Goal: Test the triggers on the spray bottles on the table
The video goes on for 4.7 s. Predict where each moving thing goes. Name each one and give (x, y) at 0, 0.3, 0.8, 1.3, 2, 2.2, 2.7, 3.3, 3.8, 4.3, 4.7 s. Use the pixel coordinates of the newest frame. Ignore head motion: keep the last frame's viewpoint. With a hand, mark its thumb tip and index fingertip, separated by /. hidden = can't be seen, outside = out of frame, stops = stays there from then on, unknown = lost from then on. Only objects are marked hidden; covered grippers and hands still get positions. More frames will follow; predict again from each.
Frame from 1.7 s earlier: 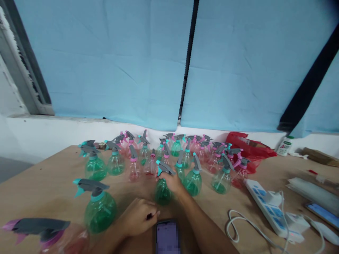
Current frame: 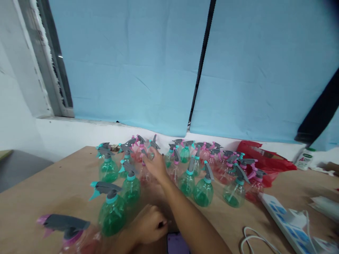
pink spray bottle: (145, 170) (147, 166) (166, 173) (173, 189) (174, 189) (174, 190) (174, 189) (172, 189) (151, 161) (144, 171) (145, 172)
left hand: (164, 226)/(158, 233) (165, 226)/(158, 233) (170, 224)/(160, 231) (170, 221)/(159, 229) (169, 219)/(159, 227) (169, 219)/(159, 227) (169, 219)/(159, 227) (169, 219)/(159, 227) (164, 224)/(158, 231) (162, 229)/(159, 233) (167, 225)/(160, 232)
right hand: (143, 155)/(146, 152) (147, 154)/(146, 159) (167, 161)/(166, 161) (170, 176)/(169, 174) unknown

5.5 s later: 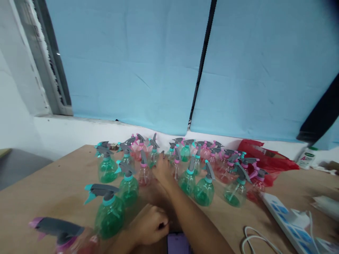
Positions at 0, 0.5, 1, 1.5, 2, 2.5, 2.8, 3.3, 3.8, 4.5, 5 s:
pink spray bottle: (160, 168) (163, 176) (168, 185) (175, 189) (175, 190) (175, 189) (176, 188) (174, 189) (164, 173) (159, 168) (159, 168)
left hand: (166, 226)/(160, 233) (166, 221)/(158, 228) (167, 220)/(158, 227) (167, 218)/(157, 225) (167, 216)/(158, 225) (168, 217)/(158, 227) stops
right hand: (156, 167)/(160, 155) (160, 187)/(169, 163) (164, 177)/(166, 167) (170, 180)/(164, 177) (170, 180)/(167, 179) (170, 179)/(165, 176) (171, 178)/(164, 173) (169, 179)/(164, 177) (161, 169)/(163, 159) (170, 153)/(170, 143) (177, 153)/(174, 145)

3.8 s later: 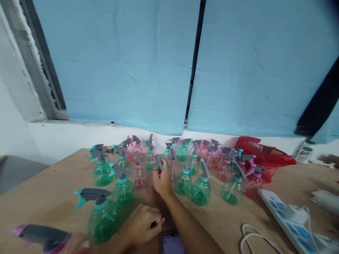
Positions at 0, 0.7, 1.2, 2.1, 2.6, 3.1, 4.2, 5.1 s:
pink spray bottle: (158, 174) (153, 170) stops
pink spray bottle: (173, 167) (173, 167) (172, 167) (164, 191) (164, 195) (165, 195) (165, 195) (169, 171)
right hand: (157, 170)/(158, 160) (165, 154)/(165, 143) (173, 153)/(169, 145) (165, 174)/(165, 163) (161, 183)/(154, 181) (162, 185)/(153, 184) (162, 184)/(154, 180) (164, 164)/(174, 152)

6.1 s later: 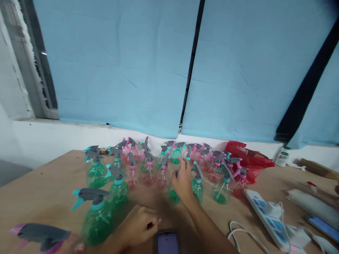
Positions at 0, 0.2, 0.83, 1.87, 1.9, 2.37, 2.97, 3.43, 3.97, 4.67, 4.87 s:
green spray bottle: (175, 188) (173, 193) (175, 198) (178, 198) (178, 198) (178, 198) (179, 189) (177, 181) (177, 176) (179, 177) (181, 177)
right hand: (177, 172)/(178, 158) (175, 177)/(177, 162) (173, 184)/(169, 184) (173, 187)/(168, 186) (173, 187)/(167, 186) (173, 186)/(167, 185) (175, 177)/(182, 165) (173, 172)/(184, 159) (170, 177)/(182, 164) (172, 183)/(182, 168) (182, 189)/(184, 175)

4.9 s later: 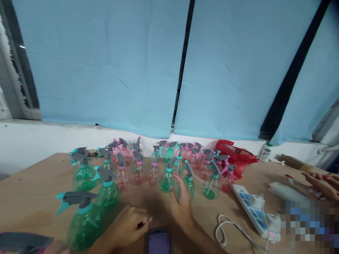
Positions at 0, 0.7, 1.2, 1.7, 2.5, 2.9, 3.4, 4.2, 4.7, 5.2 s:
green spray bottle: (189, 184) (186, 194) (155, 199) (154, 199) (155, 199) (154, 198) (170, 197) (180, 189) stops
green spray bottle: (85, 223) (85, 223) (85, 223) (85, 223) (85, 223) (85, 223) (85, 223) (85, 223) (85, 223) (97, 211)
left hand: (149, 218)/(138, 228) (149, 218)/(138, 229) (149, 218)/(139, 229) (149, 218)/(138, 228) (149, 218)/(138, 228) (149, 218)/(138, 229) (150, 219)/(138, 229) (149, 221)/(137, 233) (148, 225)/(147, 227) (149, 229)/(150, 226)
right hand: (173, 188)/(174, 174) (185, 180)/(182, 176) (151, 186)/(146, 185) (151, 186)/(146, 185) (151, 187)/(148, 186) (150, 186)/(147, 184) (168, 187)/(169, 174) (179, 176)/(190, 167) (121, 196)/(120, 187) (101, 196)/(106, 195)

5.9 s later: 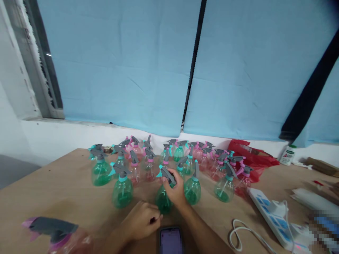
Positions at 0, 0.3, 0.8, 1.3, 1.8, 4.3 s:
green spray bottle: (165, 194) (165, 195) (166, 195) (166, 195) (165, 195) (102, 212)
left hand: (159, 217)/(151, 224) (160, 217)/(150, 224) (160, 215)/(151, 223) (161, 214)/(151, 222) (160, 214)/(150, 223) (159, 222)/(164, 217)
right hand: (164, 179)/(164, 172) (162, 183)/(156, 177) (164, 183)/(160, 182) (164, 183)/(160, 182) (163, 182)/(158, 180) (120, 173)/(122, 165)

